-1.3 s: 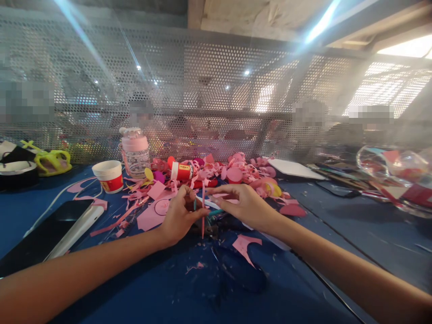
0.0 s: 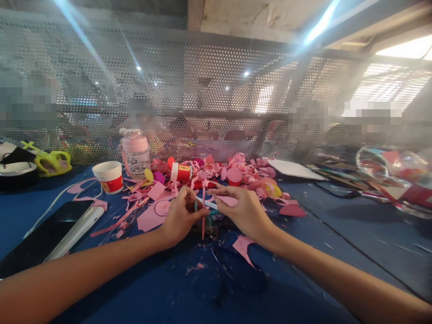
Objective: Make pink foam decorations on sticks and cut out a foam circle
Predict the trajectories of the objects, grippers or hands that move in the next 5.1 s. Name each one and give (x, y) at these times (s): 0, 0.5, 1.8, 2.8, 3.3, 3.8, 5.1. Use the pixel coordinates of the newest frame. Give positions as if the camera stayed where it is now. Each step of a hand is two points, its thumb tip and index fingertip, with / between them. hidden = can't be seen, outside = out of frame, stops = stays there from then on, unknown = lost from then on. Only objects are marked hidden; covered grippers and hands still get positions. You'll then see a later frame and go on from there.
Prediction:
thin pink foam-covered stick: (203, 212) (204, 212) (203, 209) (204, 211) (203, 208) (203, 208) (209, 194)
left hand: (211, 210)/(193, 201) (211, 210)/(193, 201) (209, 206)/(193, 200) (211, 210)/(194, 201) (209, 206)/(193, 199) (211, 207)/(192, 200) (215, 209)/(210, 207)
right hand: (217, 198)/(209, 193) (209, 207)/(200, 202) (218, 187)/(217, 197) (208, 207)/(200, 214) (217, 190)/(217, 192) (211, 195)/(207, 187) (215, 190)/(207, 194)

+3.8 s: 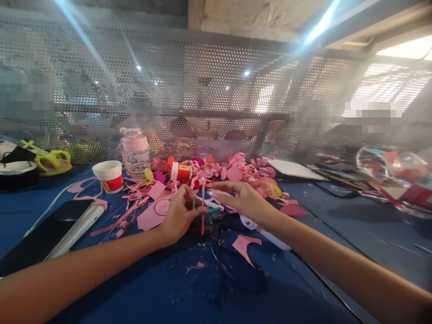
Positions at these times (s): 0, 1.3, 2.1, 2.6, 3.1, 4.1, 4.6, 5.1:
thin pink foam-covered stick: (203, 208) (209, 193) stops
left hand: (211, 206)/(192, 199) (215, 208)/(210, 206) (215, 210)/(207, 208) stops
right hand: (211, 194)/(206, 187) (215, 189)/(207, 193) (212, 198)/(203, 196) (215, 198)/(208, 196) (210, 199)/(201, 194) (214, 200)/(204, 202) (211, 199)/(201, 199) (212, 201)/(201, 200)

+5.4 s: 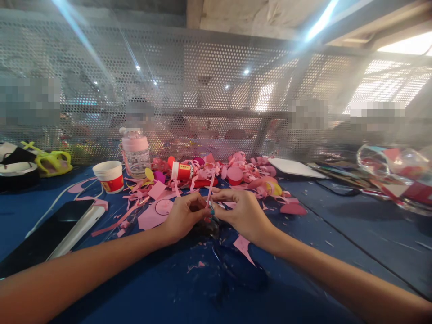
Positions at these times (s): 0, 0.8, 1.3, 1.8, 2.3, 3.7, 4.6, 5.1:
right hand: (214, 205)/(205, 201) (213, 200)/(206, 190) (213, 201)/(202, 196) (214, 201)/(205, 193) (213, 203)/(202, 196) (214, 204)/(204, 203) (213, 204)/(202, 202) (213, 203)/(202, 199)

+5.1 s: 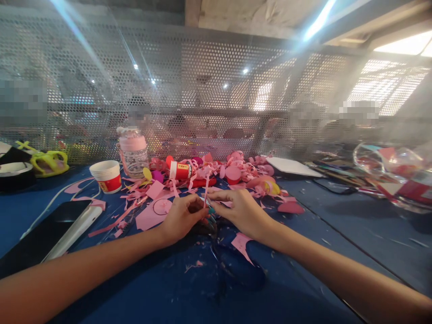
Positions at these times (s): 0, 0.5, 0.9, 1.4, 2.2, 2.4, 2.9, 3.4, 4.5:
left hand: (211, 209)/(207, 211) (212, 209)/(207, 212) (212, 210)/(207, 212) (212, 209)/(205, 211) (211, 211)/(206, 212) (210, 211)/(205, 212) (210, 208)/(204, 210) (209, 201)/(201, 203) (210, 207)/(203, 209)
right hand: (211, 202)/(199, 198) (214, 205)/(203, 203) (214, 203)/(206, 200) (222, 191)/(214, 185) (215, 202)/(202, 202) (215, 203)/(204, 205) (217, 195)/(209, 189) (216, 188)/(219, 197) (210, 194)/(201, 191)

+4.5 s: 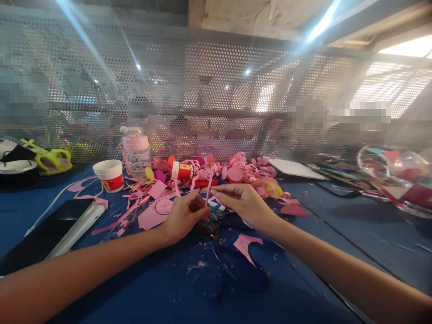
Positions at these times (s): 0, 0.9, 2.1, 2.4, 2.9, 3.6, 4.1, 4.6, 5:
right hand: (213, 195)/(204, 191) (214, 199)/(203, 193) (216, 199)/(204, 193) (212, 198)/(203, 192) (216, 200)/(204, 197) (214, 195)/(209, 198) (213, 197)/(210, 198) (218, 182)/(220, 188) (222, 182)/(221, 190)

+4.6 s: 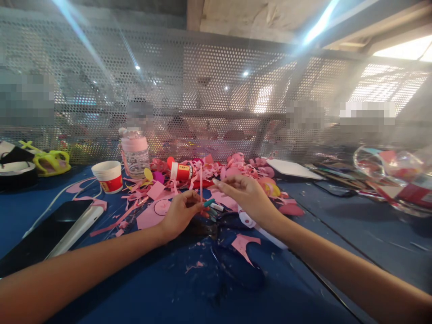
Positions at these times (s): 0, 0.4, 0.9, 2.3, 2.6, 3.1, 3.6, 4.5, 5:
thin pink foam-covered stick: (201, 186) (203, 187) (204, 190) (210, 190) (208, 189) (209, 189) (207, 189) (211, 191) (209, 192)
left hand: (211, 203)/(202, 204) (212, 205)/(202, 204) (212, 208)/(204, 205) (214, 211)/(210, 210) (214, 209)/(208, 209) (212, 208)/(208, 207) (212, 208)/(209, 207) (215, 211)/(208, 211) (215, 211)/(207, 210)
right hand: (216, 183)/(217, 189) (220, 183)/(218, 191) (218, 183)/(224, 195) (212, 192)/(209, 187) (211, 200)/(205, 189) (211, 195)/(203, 189) (211, 193)/(202, 188) (214, 194)/(208, 196) (217, 190)/(211, 189)

